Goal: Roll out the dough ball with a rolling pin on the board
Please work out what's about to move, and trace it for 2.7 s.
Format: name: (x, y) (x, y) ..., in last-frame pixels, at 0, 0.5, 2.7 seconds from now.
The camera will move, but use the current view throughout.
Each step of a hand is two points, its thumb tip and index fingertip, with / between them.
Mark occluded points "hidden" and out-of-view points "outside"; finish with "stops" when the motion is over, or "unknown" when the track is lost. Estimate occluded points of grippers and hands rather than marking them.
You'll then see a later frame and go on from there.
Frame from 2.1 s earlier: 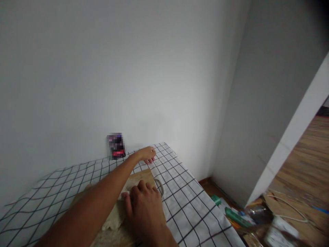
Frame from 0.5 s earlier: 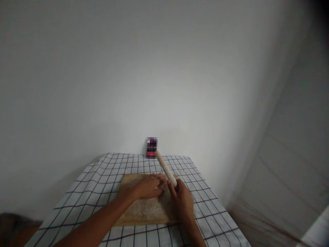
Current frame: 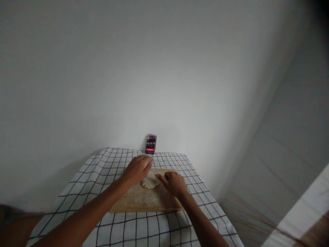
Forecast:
left hand: (152, 164)/(153, 162) (146, 169)/(148, 167) (149, 172)/(149, 170)
right hand: (159, 173)/(166, 184) (163, 164)/(162, 167) (163, 171)/(163, 175)

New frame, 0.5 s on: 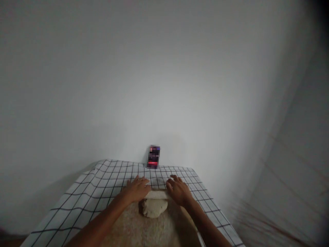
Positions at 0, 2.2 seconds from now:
left hand: (147, 188)/(150, 186) (152, 194)/(151, 190)
right hand: (167, 183)/(167, 185) (168, 194)/(168, 197)

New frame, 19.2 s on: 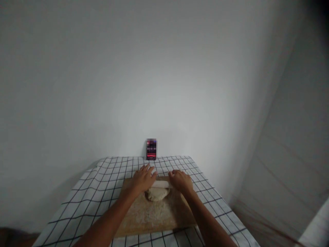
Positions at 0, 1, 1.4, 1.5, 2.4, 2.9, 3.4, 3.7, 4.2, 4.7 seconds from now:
wooden rolling pin: (160, 184) (159, 180) (160, 182) (161, 183) (159, 200) (185, 175) stops
right hand: (171, 172)/(172, 177) (168, 168)/(170, 173) (169, 170)/(170, 175) (171, 172)/(171, 178) (171, 205)/(172, 197) (189, 191)/(186, 196) (190, 192)/(186, 196) (189, 189)/(184, 193) (190, 193)/(187, 198) (188, 192)/(187, 199)

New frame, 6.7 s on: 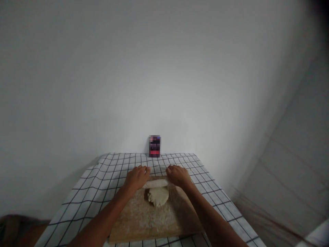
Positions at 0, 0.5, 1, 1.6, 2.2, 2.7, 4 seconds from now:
wooden rolling pin: (156, 183) (158, 193) (154, 180) (161, 194) (157, 176) (159, 183) (158, 182)
left hand: (149, 171)/(148, 172) (149, 184)/(152, 181) (147, 168)/(145, 171) (152, 186)/(155, 178) (148, 164)/(146, 167) (148, 176)/(149, 173) (149, 176)/(150, 175)
right hand: (168, 168)/(169, 174) (170, 185)/(168, 181) (166, 166)/(166, 165) (172, 189)/(169, 181) (168, 164)/(168, 168) (172, 176)/(172, 181) (169, 168)/(170, 173)

